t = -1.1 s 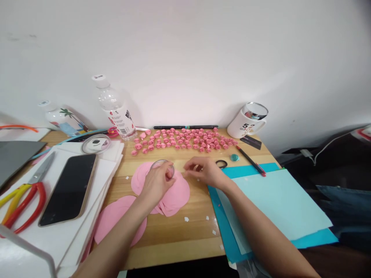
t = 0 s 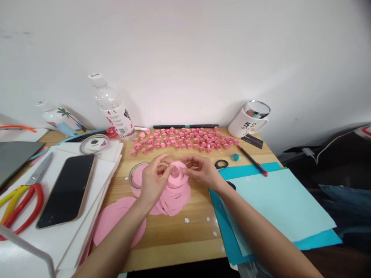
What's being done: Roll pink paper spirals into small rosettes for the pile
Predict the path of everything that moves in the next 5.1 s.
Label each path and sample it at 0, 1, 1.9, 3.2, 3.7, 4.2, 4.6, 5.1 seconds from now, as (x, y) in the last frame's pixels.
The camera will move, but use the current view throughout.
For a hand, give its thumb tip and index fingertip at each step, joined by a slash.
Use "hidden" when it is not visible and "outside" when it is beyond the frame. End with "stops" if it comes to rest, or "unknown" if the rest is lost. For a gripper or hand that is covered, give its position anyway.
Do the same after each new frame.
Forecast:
pink paper spiral: (177, 175) (180, 167) (178, 180) (179, 184) stops
left hand: (174, 166)/(169, 156) (174, 162)/(174, 162) (175, 165)/(174, 167) (178, 167)/(174, 171) (179, 167)/(177, 170) stops
right hand: (182, 171)/(181, 161) (185, 165)/(187, 158) (183, 167)/(180, 169) (182, 170)/(178, 169) (183, 169)/(180, 169) (183, 170)/(182, 161) stops

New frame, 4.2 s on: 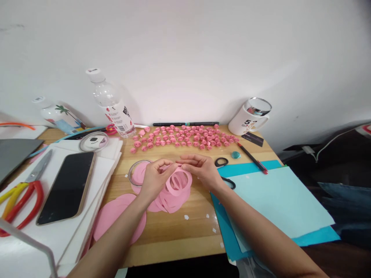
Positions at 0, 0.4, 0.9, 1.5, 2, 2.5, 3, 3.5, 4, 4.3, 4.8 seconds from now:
pink paper spiral: (179, 180) (179, 180) (179, 180) (179, 181) (178, 181) (180, 185) (181, 190) (178, 196) (179, 185) (178, 183) (179, 169)
left hand: (178, 164)/(176, 167) (179, 164)/(178, 168) (180, 166)/(178, 169) (180, 165)/(178, 168) (180, 166)/(178, 168) (181, 169)/(182, 173) (183, 173)/(185, 178) (186, 179)/(181, 188) (181, 167)/(178, 173) (180, 165)/(178, 176) (178, 163)/(179, 174)
right hand: (183, 167)/(181, 158) (183, 165)/(183, 159) (184, 165)/(183, 159) (183, 166)/(184, 159) (184, 168)/(186, 160) (182, 173)/(188, 167) (183, 181)/(187, 170) (178, 194)/(193, 177) (181, 172)/(179, 166) (181, 172)/(178, 166) (186, 160)/(184, 158)

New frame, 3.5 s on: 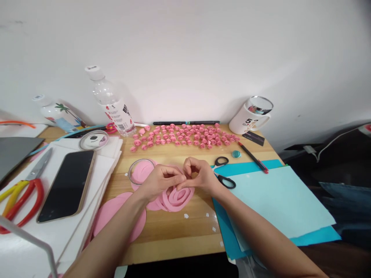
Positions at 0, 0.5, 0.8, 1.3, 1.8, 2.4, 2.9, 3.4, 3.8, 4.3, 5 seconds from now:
pink paper spiral: (178, 195) (178, 184) (178, 182) (179, 168) (181, 174) (178, 172) (180, 172) (180, 170) (181, 171) stops
left hand: (186, 178)/(181, 187) (181, 166)/(178, 172) (180, 164)/(178, 175) (178, 161)/(179, 173) (178, 162)/(180, 174) (178, 162)/(180, 171) (179, 164)/(183, 175) (179, 164)/(180, 171) (178, 164)/(179, 174) (177, 163)/(176, 176) (177, 162)/(176, 177)
right hand: (177, 193)/(192, 175) (181, 171)/(179, 165) (181, 171)/(177, 165) (186, 159)/(184, 157) (187, 161)/(189, 156) (187, 159)/(186, 156) (187, 160)/(188, 158) (188, 159)/(187, 156) (188, 159)/(189, 155) (188, 158)/(187, 155) (188, 160)/(189, 158)

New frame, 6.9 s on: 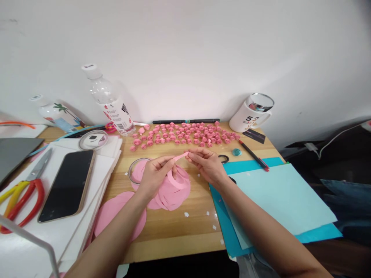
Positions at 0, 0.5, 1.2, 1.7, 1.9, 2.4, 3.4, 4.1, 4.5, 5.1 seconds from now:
left hand: (176, 161)/(177, 171) (176, 161)/(177, 171) (175, 161)/(179, 158) (177, 162)/(180, 158) stops

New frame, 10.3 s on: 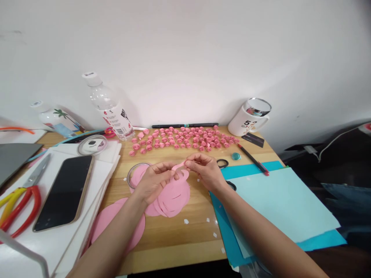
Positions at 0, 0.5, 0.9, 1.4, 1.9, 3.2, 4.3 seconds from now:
left hand: (177, 172)/(177, 166) (179, 174)/(178, 166) (179, 174)/(179, 166) (179, 176)/(180, 164) (180, 177)/(180, 164) (179, 170)/(179, 168) (185, 179)/(183, 172)
right hand: (187, 163)/(189, 161) (186, 166)/(189, 163) (186, 164)/(186, 160) (186, 164)/(185, 160) (186, 164)/(184, 161) (181, 171)/(179, 169) (183, 166)/(187, 157)

